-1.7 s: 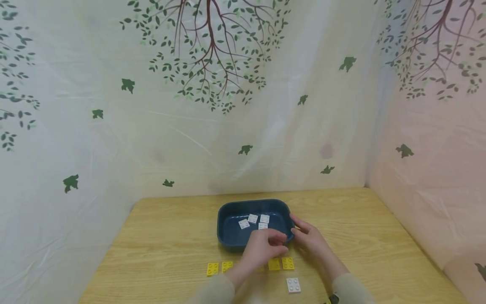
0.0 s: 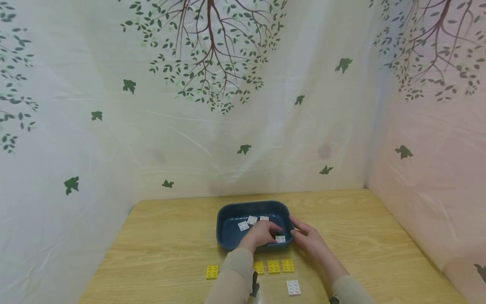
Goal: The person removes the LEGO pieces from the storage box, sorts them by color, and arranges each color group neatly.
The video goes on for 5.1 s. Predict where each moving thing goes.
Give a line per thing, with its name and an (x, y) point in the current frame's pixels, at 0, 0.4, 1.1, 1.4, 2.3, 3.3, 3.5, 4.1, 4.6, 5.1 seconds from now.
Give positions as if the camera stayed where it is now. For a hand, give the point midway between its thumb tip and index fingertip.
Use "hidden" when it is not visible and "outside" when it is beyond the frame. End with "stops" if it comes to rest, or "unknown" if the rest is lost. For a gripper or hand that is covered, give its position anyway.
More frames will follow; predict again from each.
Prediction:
white LEGO brick: (280, 239) (279, 236) (279, 234) (279, 234) (280, 223) (273, 242) (273, 252) (276, 275) (277, 281) (279, 281)
left hand: (282, 238) (281, 235) (281, 233) (280, 233) (281, 222) (275, 242) (274, 251) (279, 274) (279, 281) (279, 281)

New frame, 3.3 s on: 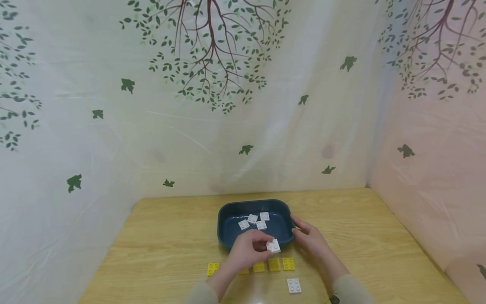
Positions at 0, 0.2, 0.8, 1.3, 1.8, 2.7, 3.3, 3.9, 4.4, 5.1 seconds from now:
white LEGO brick: (273, 247) (272, 257) (276, 280) (276, 286) stops
left hand: (275, 247) (274, 257) (278, 281) (278, 287) (278, 286) (261, 230) (253, 216) (250, 218) (250, 222) (249, 225)

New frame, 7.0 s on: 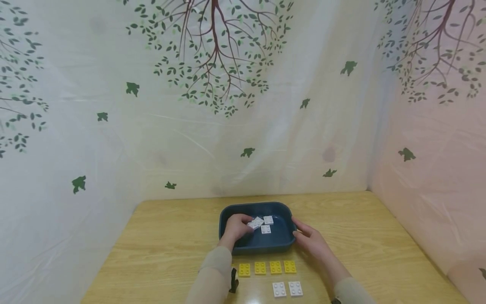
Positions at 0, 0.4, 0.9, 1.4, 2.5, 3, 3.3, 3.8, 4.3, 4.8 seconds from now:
white LEGO brick: (254, 225) (256, 224) (264, 232) (263, 254) (265, 289) stops
left hand: (254, 225) (259, 223) (266, 232) (266, 254) (270, 290) (265, 293) (263, 293) (264, 292) (265, 262) (266, 230)

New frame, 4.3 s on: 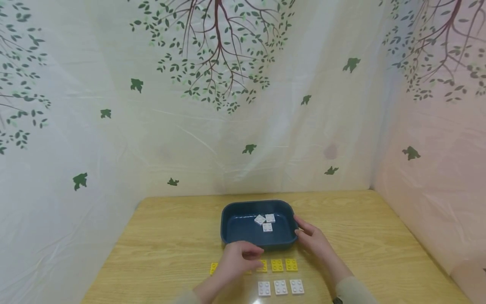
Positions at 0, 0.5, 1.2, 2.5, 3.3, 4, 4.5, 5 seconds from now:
left hand: (264, 258) (266, 226) (269, 222) (272, 227) (274, 231) (274, 233) (274, 233) (273, 228)

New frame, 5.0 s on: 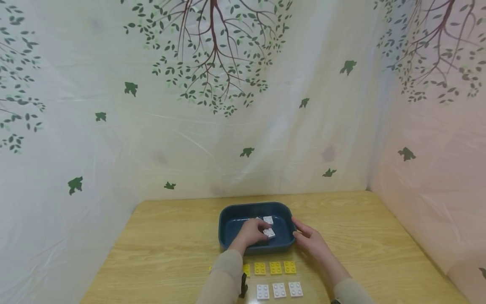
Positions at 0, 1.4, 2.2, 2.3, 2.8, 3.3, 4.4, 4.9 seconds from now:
white LEGO brick: (269, 233) (245, 273) (246, 291) stops
left hand: (271, 233) (248, 273) (248, 293) (248, 293) (247, 289) (253, 247) (262, 214) (262, 215)

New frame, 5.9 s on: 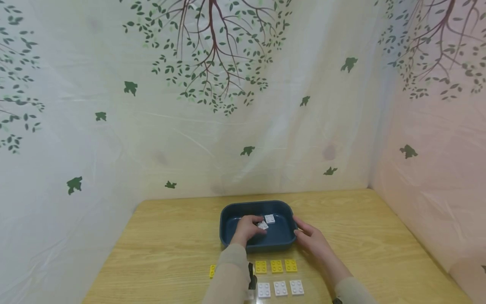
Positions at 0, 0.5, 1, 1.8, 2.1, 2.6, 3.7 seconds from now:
white LEGO brick: (263, 225) (265, 231) (265, 229) (269, 213) (269, 220) (254, 240) (225, 288)
left hand: (266, 226) (269, 231) (268, 229) (272, 212) (270, 217) (256, 238) (230, 290)

